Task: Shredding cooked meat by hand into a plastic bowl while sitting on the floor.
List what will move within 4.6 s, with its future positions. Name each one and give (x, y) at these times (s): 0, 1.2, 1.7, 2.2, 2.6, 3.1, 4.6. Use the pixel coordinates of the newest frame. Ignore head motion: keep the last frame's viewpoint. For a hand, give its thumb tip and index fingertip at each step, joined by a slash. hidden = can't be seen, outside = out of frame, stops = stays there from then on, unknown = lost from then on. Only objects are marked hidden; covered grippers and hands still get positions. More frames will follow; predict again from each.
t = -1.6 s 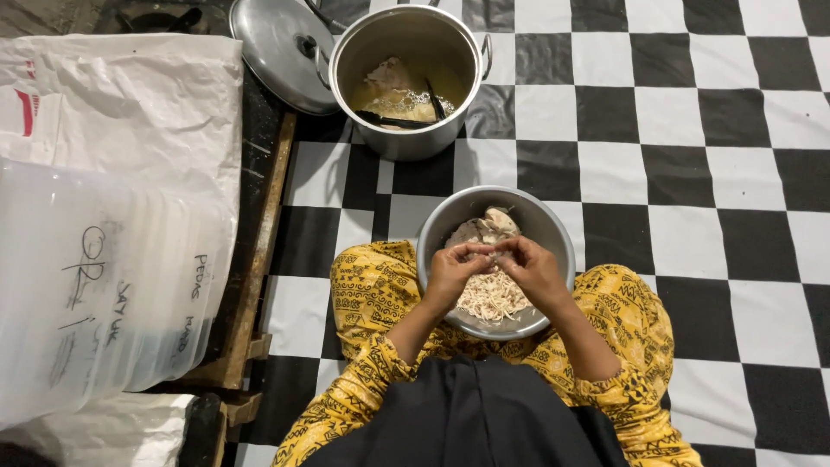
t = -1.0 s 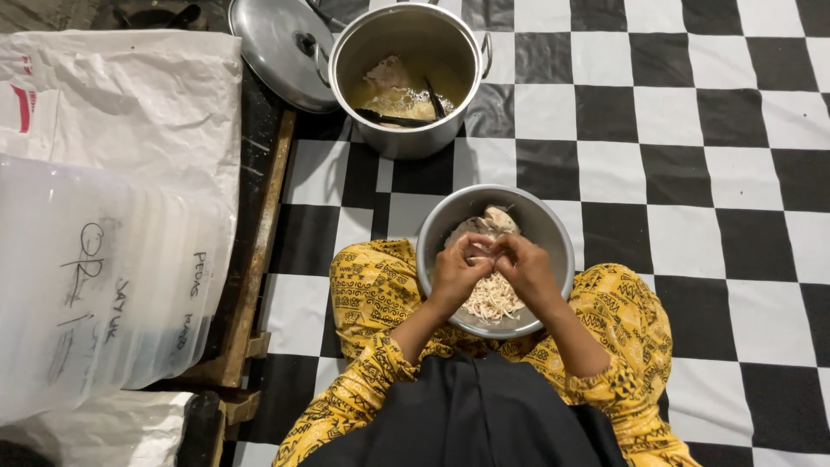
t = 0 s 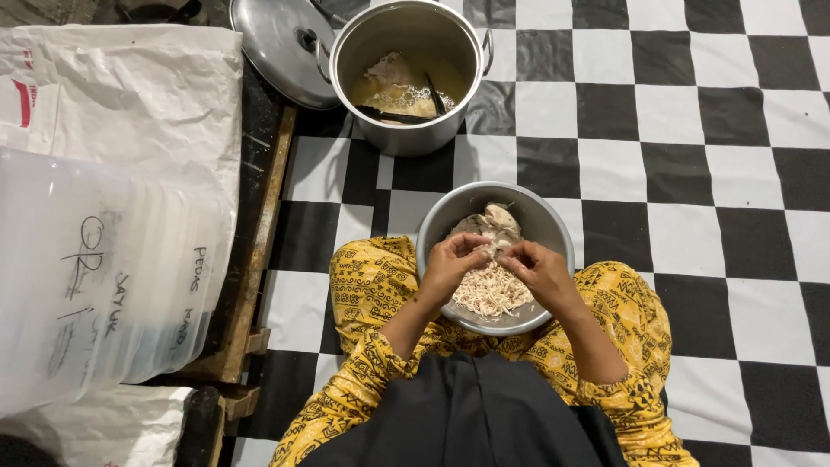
left hand: (486, 255)/(487, 240) (502, 269)/(500, 253) (490, 257)/(490, 240) (497, 260)/(492, 244) stops

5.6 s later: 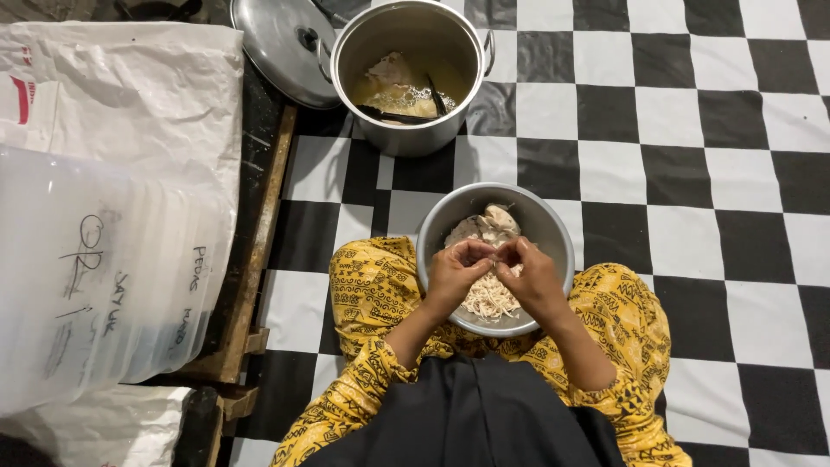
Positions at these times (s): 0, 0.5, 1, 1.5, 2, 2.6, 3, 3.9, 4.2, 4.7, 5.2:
small piece of cooked chicken: (494, 257) (498, 256) (495, 251) (477, 249) hidden hidden hidden hidden hidden hidden hidden
small piece of cooked chicken: hidden hidden hidden hidden hidden hidden (470, 264) (486, 251) (496, 258) stops
left hand: (497, 264)/(496, 250) (498, 264)/(497, 249) (492, 257)/(482, 225) (478, 256)/(472, 254) (471, 264)/(467, 266) (466, 264)/(465, 267) (464, 256)/(461, 263) (491, 257)/(493, 240) (502, 263)/(495, 253) (490, 251)/(486, 244) (497, 260)/(492, 252)
right hand: (498, 267)/(498, 254) (504, 260)/(500, 253) (508, 258)/(503, 252) (509, 258)/(509, 255) (519, 282)/(515, 275) (479, 268)/(474, 274) (487, 275)/(485, 281) (524, 259)/(529, 249) (499, 272)/(503, 248) (511, 263)/(512, 251) (515, 258)/(508, 250)

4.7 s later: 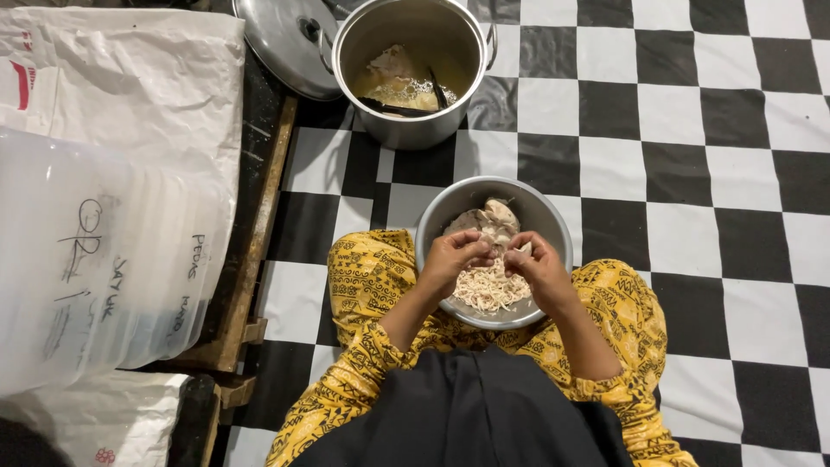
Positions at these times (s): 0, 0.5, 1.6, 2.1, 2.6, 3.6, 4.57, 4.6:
left hand: (487, 243)/(484, 236) (494, 252)/(490, 245) (492, 253)/(490, 224) (484, 251)/(487, 219) (505, 255)/(501, 242) (499, 255)/(487, 237) (493, 251)/(485, 239) (493, 252)/(485, 240)
right hand: (508, 256)/(510, 243) (513, 250)/(506, 242) (495, 261)/(489, 242) (513, 248)/(502, 238) (516, 237)/(502, 226) (501, 260)/(500, 236) (498, 257)/(500, 250) (495, 259)/(498, 252)

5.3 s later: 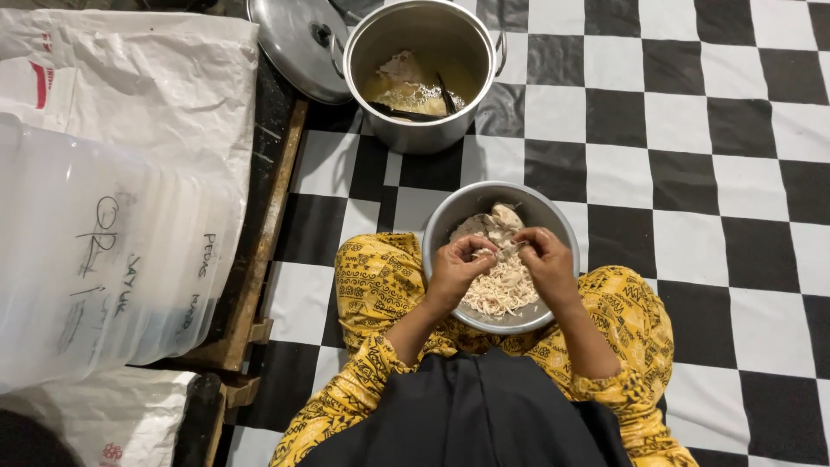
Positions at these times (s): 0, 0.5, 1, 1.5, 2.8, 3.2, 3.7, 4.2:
small piece of cooked chicken: (489, 252) (500, 251) (497, 252) (499, 249) (497, 257) (499, 258) (506, 260) (506, 258)
right hand: (524, 254)/(515, 244) (515, 257)/(508, 246) (507, 262)/(508, 249) (507, 258)/(509, 248) (505, 260)/(503, 247) (508, 261)/(507, 243) (509, 265)/(511, 235) (516, 262)/(515, 243)

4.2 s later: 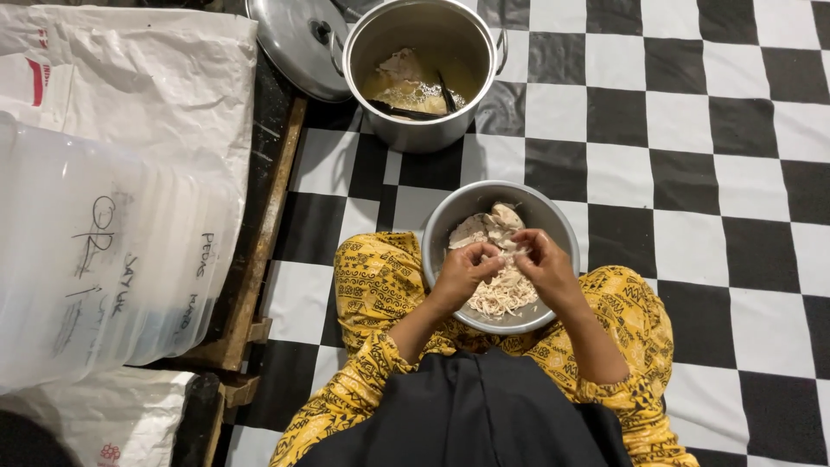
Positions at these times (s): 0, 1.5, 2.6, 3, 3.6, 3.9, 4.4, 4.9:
left hand: (504, 261)/(503, 256) (495, 264)/(491, 246) (499, 259)/(498, 242) (498, 263)/(494, 246) (501, 263)/(496, 243) (499, 262)/(493, 236) stops
right hand: (517, 261)/(516, 241) (518, 255)/(512, 247) (500, 267)/(498, 253) (501, 267)/(499, 253) (508, 257)/(503, 250) (502, 266)/(503, 256) stops

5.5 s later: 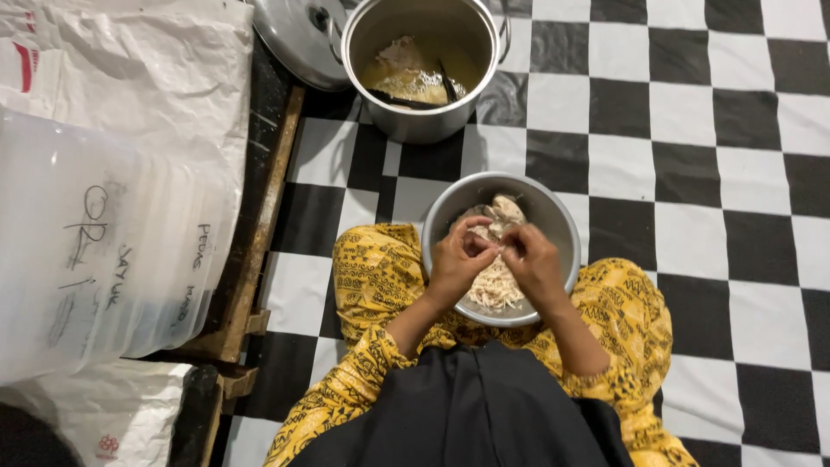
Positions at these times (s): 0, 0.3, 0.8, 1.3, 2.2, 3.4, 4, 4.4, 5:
left hand: (498, 253)/(493, 222) (509, 250)/(507, 226) (498, 268)/(498, 265) (509, 269)/(509, 255) (500, 255)/(500, 240) (500, 251)/(500, 235) (500, 257)/(502, 244) (499, 254)/(502, 238) (504, 255)/(503, 237)
right hand: (505, 249)/(503, 242) (519, 250)/(516, 242) (543, 264)/(540, 256) (512, 259)/(512, 247) (510, 247)/(508, 236) (514, 251)/(512, 244) (507, 257)/(508, 246) (508, 257)/(507, 249) (516, 252)/(510, 243)

